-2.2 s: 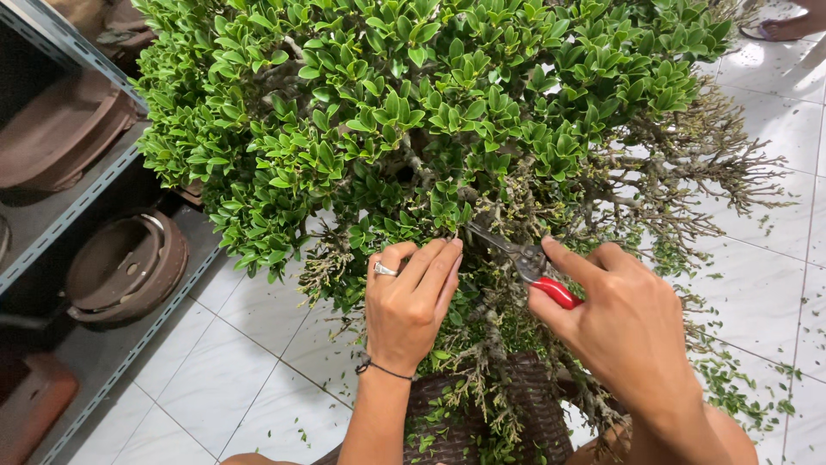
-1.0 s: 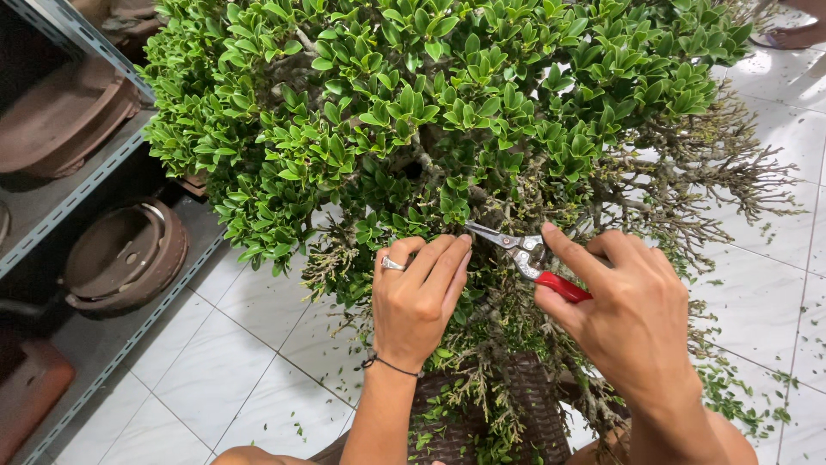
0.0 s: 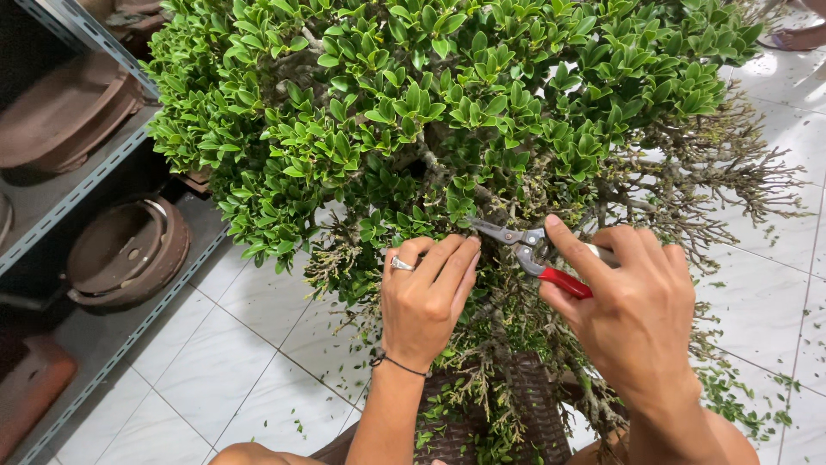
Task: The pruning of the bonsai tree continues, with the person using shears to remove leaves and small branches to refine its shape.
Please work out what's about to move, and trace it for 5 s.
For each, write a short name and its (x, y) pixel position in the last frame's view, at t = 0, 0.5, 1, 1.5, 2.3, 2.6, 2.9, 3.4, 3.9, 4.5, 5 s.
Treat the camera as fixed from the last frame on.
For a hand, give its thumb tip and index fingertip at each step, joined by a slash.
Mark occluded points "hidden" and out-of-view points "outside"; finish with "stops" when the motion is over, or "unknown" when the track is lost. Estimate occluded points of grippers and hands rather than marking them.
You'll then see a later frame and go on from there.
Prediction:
pruning shears with red and white handles: (542, 251) (566, 271) (562, 289) (533, 292) (512, 283) (528, 298) (522, 290) (521, 289) (520, 286) (512, 274) (536, 237)
left hand: (477, 260)/(476, 245) (484, 266)/(481, 246) (460, 299)/(467, 262) (456, 304)/(461, 266) stops
right hand: (543, 292)/(552, 231) (562, 301)/(558, 258) (563, 320)/(563, 315) (521, 319)/(534, 292) (501, 299)/(532, 347) (511, 323)/(546, 300) (506, 318)/(540, 283) (504, 316)/(541, 284) (507, 319)/(541, 281) (503, 304)/(537, 264) (516, 277)/(552, 225)

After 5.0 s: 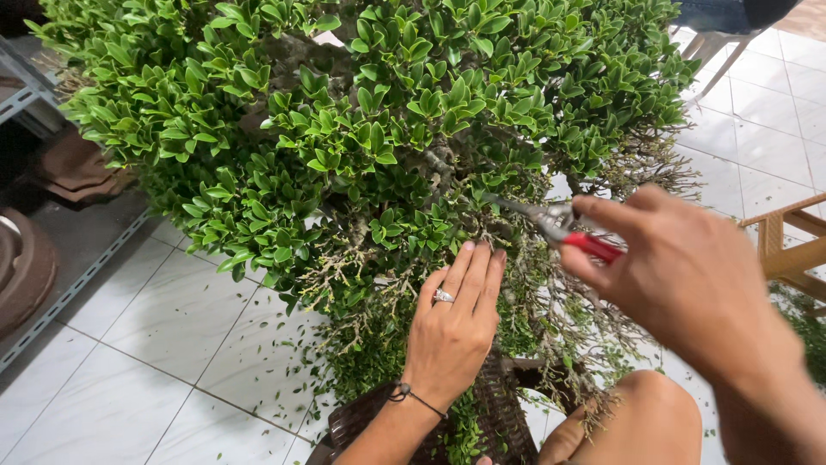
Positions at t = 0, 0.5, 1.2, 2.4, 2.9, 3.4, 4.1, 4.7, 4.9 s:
pruning shears with red and white handles: (570, 226) (560, 183) (549, 182) (564, 216) (562, 211) (560, 202) (549, 189) (529, 173) (521, 183)
right hand: (559, 264)/(579, 216) (552, 225)/(574, 178) (550, 229)/(593, 187) (564, 251)/(566, 199) (558, 236)/(559, 206) (551, 224)/(561, 196) (552, 221)/(586, 209) (575, 139)/(517, 127) (561, 155)/(517, 140)

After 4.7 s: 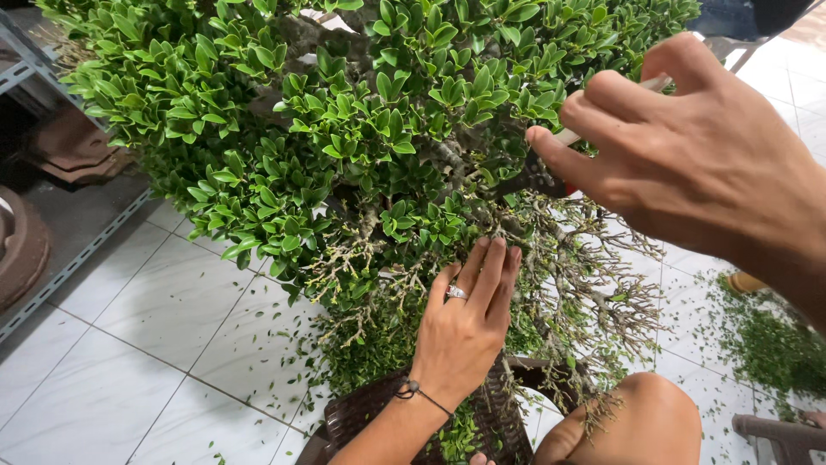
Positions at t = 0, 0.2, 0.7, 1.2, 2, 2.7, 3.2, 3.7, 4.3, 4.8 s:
pruning shears with red and white handles: (552, 172) (543, 182) (531, 180) (641, 169) (599, 231) (586, 241) (567, 238) (624, 228) (636, 232) (644, 247)
left hand: (497, 300)/(514, 260) (496, 301)/(515, 259) (499, 297)/(517, 260) (511, 293)/(513, 260) (483, 212)/(482, 194) (489, 202)/(491, 203) (503, 205)/(497, 178) (496, 208)/(486, 187) (497, 199)/(479, 197) (347, 347)/(338, 355)
right hand: (604, 138)/(543, 124) (587, 155)/(542, 137) (576, 152)/(576, 154) (637, 220)/(657, 122) (591, 273)/(625, 215) (574, 281)/(614, 229) (555, 273)/(593, 220) (613, 259)/(653, 213) (626, 265)/(661, 217) (639, 275)/(641, 231)

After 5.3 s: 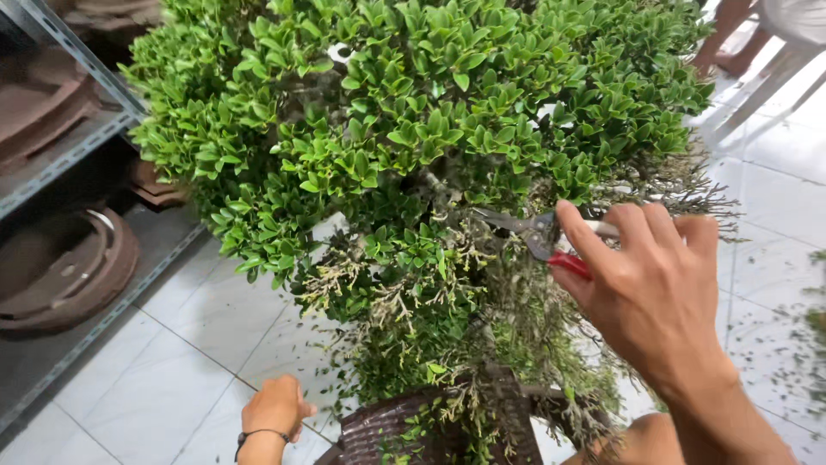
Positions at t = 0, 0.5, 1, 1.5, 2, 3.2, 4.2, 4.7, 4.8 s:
pruning shears with red and white handles: (552, 238) (529, 222) (512, 215) (513, 242) (486, 239) (510, 148) (504, 144) (517, 165) (514, 170)
left hand: (308, 413)/(300, 418) (343, 396)/(344, 370) (346, 391)/(342, 365) (330, 395)/(347, 365) (321, 399)/(343, 365) (334, 385)/(341, 361) stops
right hand: (555, 275)/(565, 219) (533, 253)/(543, 183) (534, 213)/(523, 176) (504, 275)/(541, 228) (483, 263)/(515, 236) (533, 181)/(503, 134) (519, 177)/(499, 133) (534, 216)/(523, 157) (532, 217)/(522, 163)

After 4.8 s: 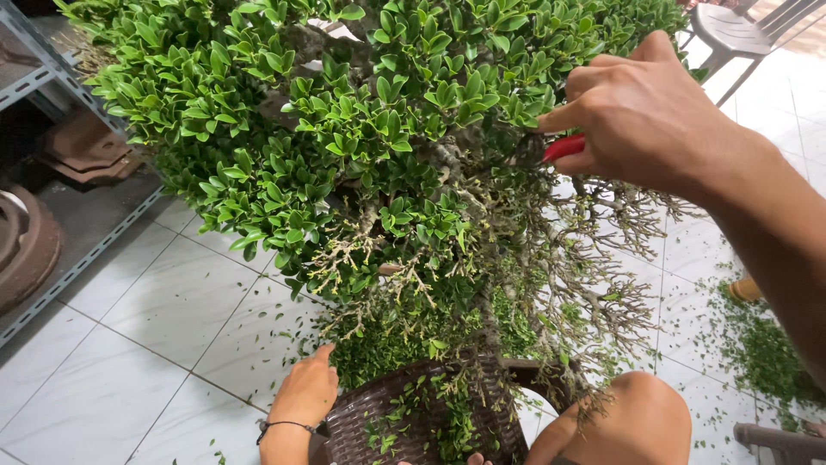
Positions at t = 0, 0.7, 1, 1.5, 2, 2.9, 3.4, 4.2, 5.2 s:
pruning shears with red and white handles: (542, 146) (546, 141) (546, 142) (553, 144) (586, 197) (611, 233) (560, 230) (552, 224) (536, 245)
left hand: (331, 374)/(332, 351) (330, 375)/(331, 351) (329, 374)/(331, 350) (330, 376)/(332, 351) (330, 377)/(330, 354) (390, 358)/(396, 355) (503, 187)/(500, 162) (490, 175)/(491, 170) (490, 180)/(493, 178)
right hand: (559, 192)/(549, 140) (561, 183)/(548, 133) (563, 185)/(548, 135) (559, 176)/(553, 134) (585, 230)/(591, 180) (616, 256)/(604, 281) (558, 269)/(571, 221) (551, 259)/(561, 212) (539, 271)/(545, 284)

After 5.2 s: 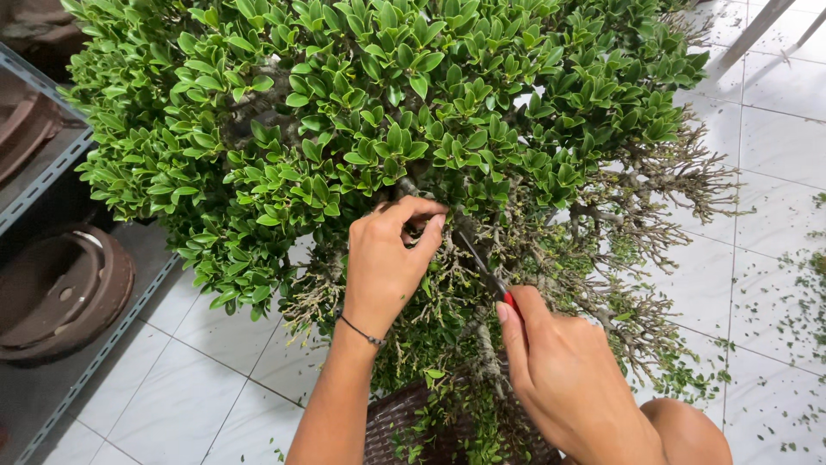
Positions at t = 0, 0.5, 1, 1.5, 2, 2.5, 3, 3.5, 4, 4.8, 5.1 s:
pruning shears with red and white handles: (501, 289) (493, 284) (533, 312) (524, 291) (510, 277) (500, 286) (501, 271) (490, 258) (493, 262) (492, 255) (512, 280)
left hand: (440, 226)/(447, 221) (443, 226)/(449, 220) (457, 220)/(457, 204) (378, 281)/(386, 267) (245, 414)/(246, 405) (295, 421)/(286, 411) (316, 417)/(302, 408) stops
right hand: (501, 321)/(514, 332) (490, 313)/(508, 322) (534, 344)/(541, 319) (544, 307)/(533, 334) (536, 286)/(513, 307) (523, 294)/(498, 321) (524, 274)/(500, 304) (511, 258)/(485, 288) (508, 260)/(499, 297) (515, 255)/(490, 285) (539, 286)/(507, 317)

